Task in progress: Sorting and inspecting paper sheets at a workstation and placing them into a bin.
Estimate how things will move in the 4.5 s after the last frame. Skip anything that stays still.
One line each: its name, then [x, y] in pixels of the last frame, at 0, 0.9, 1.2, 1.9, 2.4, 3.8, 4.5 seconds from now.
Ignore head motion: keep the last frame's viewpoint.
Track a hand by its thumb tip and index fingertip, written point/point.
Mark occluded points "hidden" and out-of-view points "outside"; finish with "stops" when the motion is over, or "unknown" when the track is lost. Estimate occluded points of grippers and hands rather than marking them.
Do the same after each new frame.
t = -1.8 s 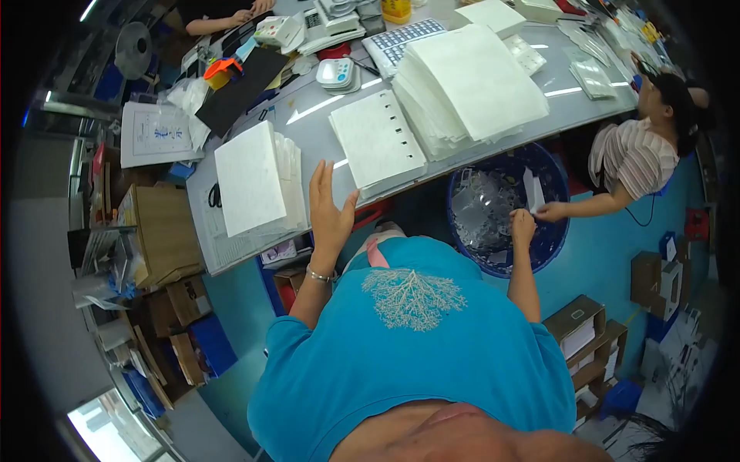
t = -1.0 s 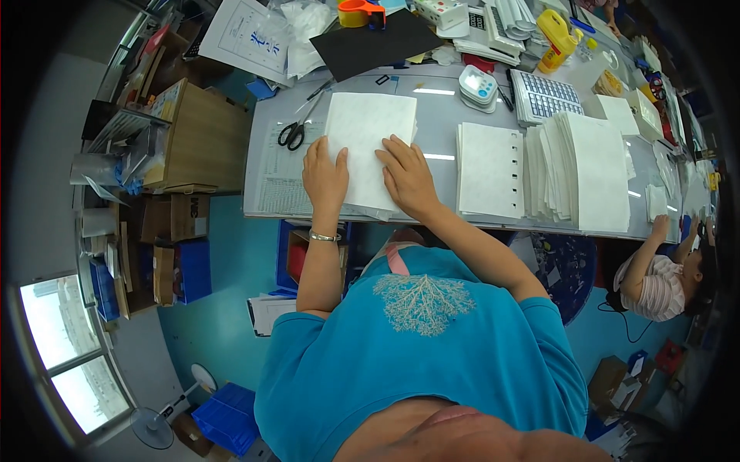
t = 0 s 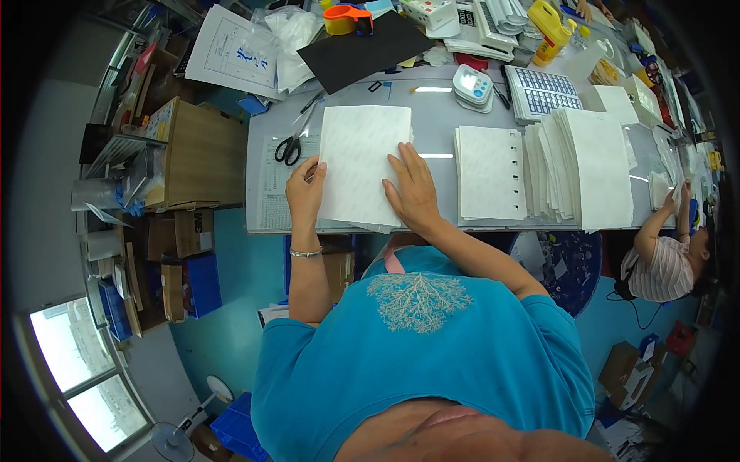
white paper sheet with square cutouts: [363, 164] [363, 164] [363, 164] [344, 139] [450, 184] [572, 303] [569, 295]
left hand: [323, 164]/[318, 157] [325, 157]/[315, 148] [326, 158]/[315, 146] [289, 164]/[282, 151] [423, 197]/[418, 181] [569, 300]/[563, 293] [570, 293]/[563, 285]
right hand: [390, 181]/[394, 156] [391, 180]/[392, 156] [391, 180]/[392, 156] [398, 152]/[396, 130] [548, 160]/[502, 136] [612, 308]/[610, 296] [594, 307]/[592, 298]

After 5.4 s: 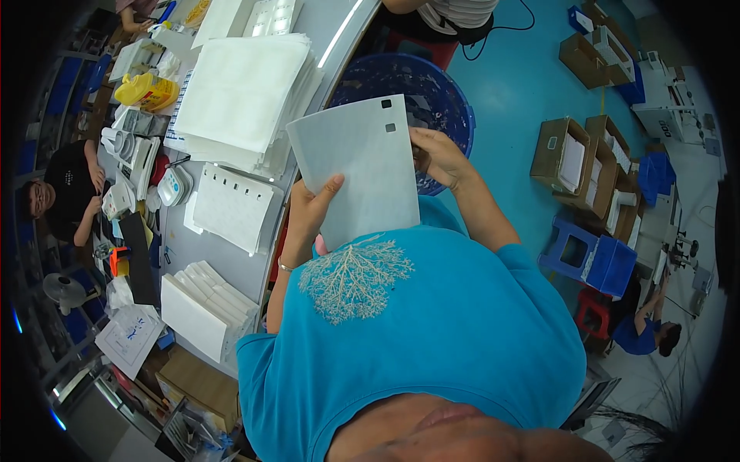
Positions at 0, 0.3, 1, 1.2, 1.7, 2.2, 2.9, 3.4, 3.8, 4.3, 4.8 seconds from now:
white paper sheet with square cutouts: [357, 170] [363, 170] [362, 168] [361, 168] [364, 167] [365, 161] [359, 160] [357, 159] [338, 149] [340, 154] [341, 161]
left hand: [340, 177]/[340, 174] [345, 177]/[345, 174] [346, 179]/[346, 175] [342, 177]/[342, 174] [346, 176]/[342, 171] [357, 199]/[355, 192] [356, 196]/[354, 191] [353, 195]/[348, 186] [342, 185]/[334, 176] [343, 184]/[336, 176] [342, 194]/[334, 186]
right hand: [406, 132]/[394, 135] [400, 152]/[392, 146] [403, 145]/[395, 149] [413, 145]/[400, 150] [398, 163]/[394, 156] [408, 158]/[396, 156] [408, 181]/[399, 179] [420, 173]/[407, 180] [415, 151]/[408, 153] [405, 179]/[399, 171] [405, 180]/[402, 190]

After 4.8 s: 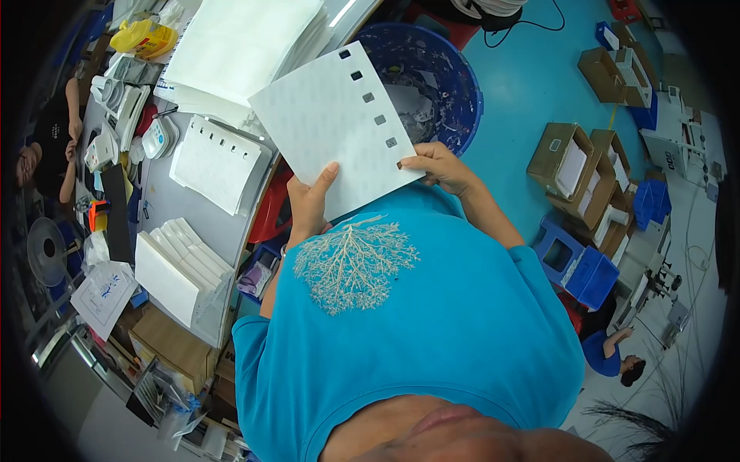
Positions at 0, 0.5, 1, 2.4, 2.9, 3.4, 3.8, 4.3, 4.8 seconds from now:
white paper sheet with square cutouts: [338, 127] [258, 139] [193, 176] stops
white paper sheet with square cutouts: hidden hidden [161, 284] [161, 286] [153, 284] [207, 216] [265, 189] [327, 166] [332, 172]
left hand: [334, 163]/[326, 152] [275, 180]/[258, 170] [211, 224]/[190, 229] [163, 296]/[161, 295] [145, 299]/[144, 292] [208, 212]/[210, 195] [270, 176]/[286, 150] [310, 157]/[320, 135] [313, 165]/[322, 141]
right hand: [404, 157]/[399, 167] [412, 127]/[410, 125] [417, 104]/[406, 98] [183, 274]/[183, 268] [168, 242]/[180, 227] [222, 194]/[216, 177] [271, 181]/[265, 148] [340, 159]/[325, 122] [345, 167]/[329, 132]

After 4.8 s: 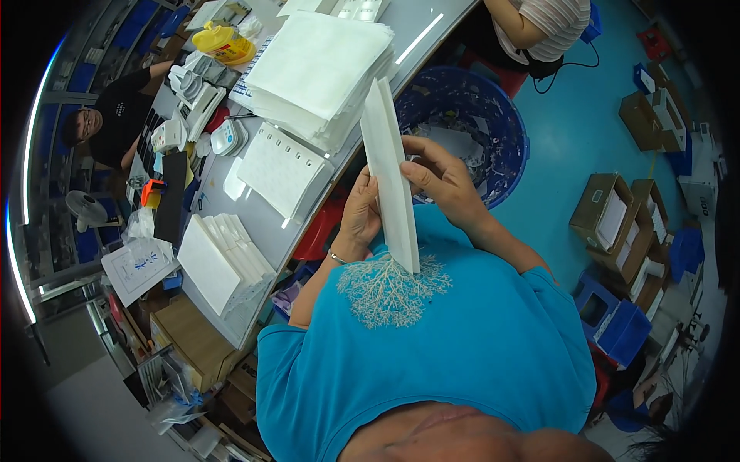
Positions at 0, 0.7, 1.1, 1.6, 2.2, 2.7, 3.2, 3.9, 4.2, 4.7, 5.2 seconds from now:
white paper sheet with square cutouts: [397, 173] [376, 140] [438, 108] [404, 144] [351, 183] [404, 165] [446, 166] [465, 161] [471, 165] [462, 165] [443, 157]
white paper sheet: [380, 165] [363, 181] [320, 190] [215, 257] [221, 255] stops
left hand: [377, 176]/[385, 160] [346, 185]/[360, 167] [290, 206]/[273, 187] [197, 273]/[175, 266] [339, 193]/[336, 174] [378, 171]/[380, 168] [420, 173]/[414, 171] [437, 164]/[431, 162] [447, 164]/[439, 161] [438, 166]/[431, 161] [416, 156]/[412, 150]
right hand: [410, 167]/[398, 140] [398, 175]/[396, 134] [480, 114]/[486, 81] [453, 138]/[446, 112] [393, 123]/[374, 116] [455, 108]/[438, 107] [485, 111]/[477, 117] [499, 121]/[489, 125] [493, 140]/[486, 133] [488, 138]/[481, 132] [476, 130]/[483, 142]

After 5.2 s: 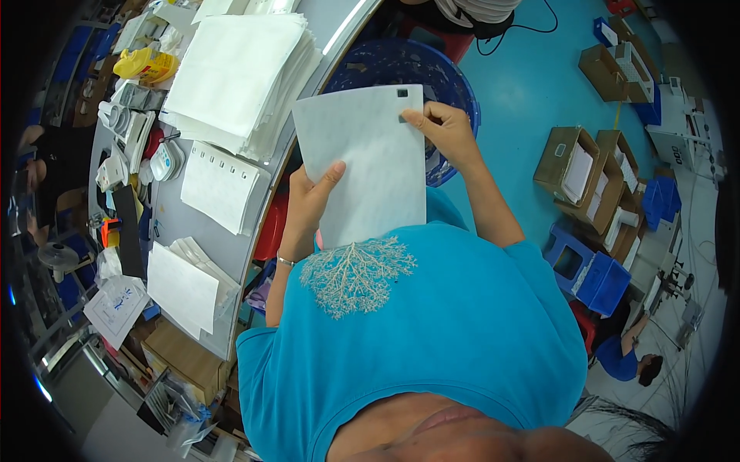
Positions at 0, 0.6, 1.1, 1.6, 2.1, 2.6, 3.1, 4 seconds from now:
white paper sheet with square cutouts: [365, 163] [347, 153] [352, 149] [349, 146] [340, 147] [342, 155] [336, 155] [332, 147]
left hand: [340, 162]/[338, 152] [319, 151]/[320, 141] [324, 150]/[324, 138] [320, 151]/[318, 136] [310, 153]/[311, 139] [316, 161]/[317, 151] [310, 165]/[312, 154] [310, 169]/[310, 156]
right hand: [406, 118]/[416, 129] [386, 130]/[384, 124] [391, 132]/[389, 125] [400, 120]/[386, 111] [401, 131]/[397, 115] [387, 159]/[391, 141] [383, 155]/[383, 137] [386, 170]/[380, 157]

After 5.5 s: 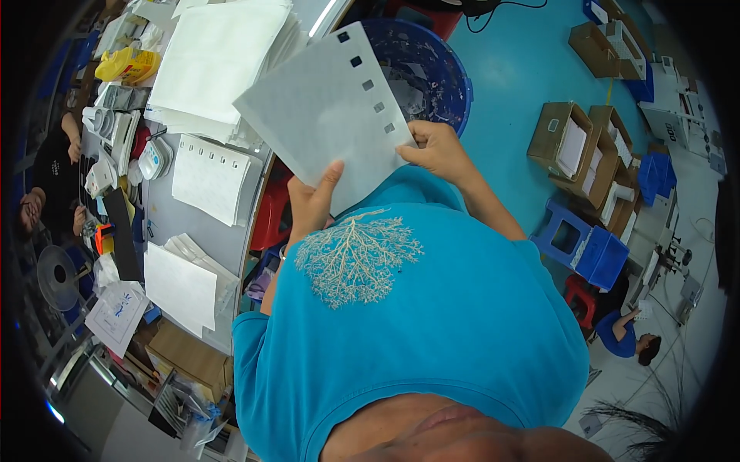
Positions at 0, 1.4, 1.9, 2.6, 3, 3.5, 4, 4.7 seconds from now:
white paper sheet with square cutouts: [328, 117] [209, 178] stops
white paper sheet: [183, 285] [169, 294] [170, 292] [265, 193] [332, 171] [348, 165] [315, 180] [330, 151]
left hand: [338, 163]/[334, 153] [227, 276]/[227, 262] [234, 267]/[238, 256] [263, 182]/[271, 165] [313, 154]/[320, 143] [319, 158]/[322, 146] [307, 165]/[313, 151] [312, 144]/[317, 132]
right hand: [398, 149]/[392, 137] [291, 170]/[294, 169] [181, 267]/[179, 248] [308, 79]/[290, 75] [387, 61]/[351, 68] [391, 85]/[376, 79] [397, 94]/[377, 88] [401, 93]/[388, 96]

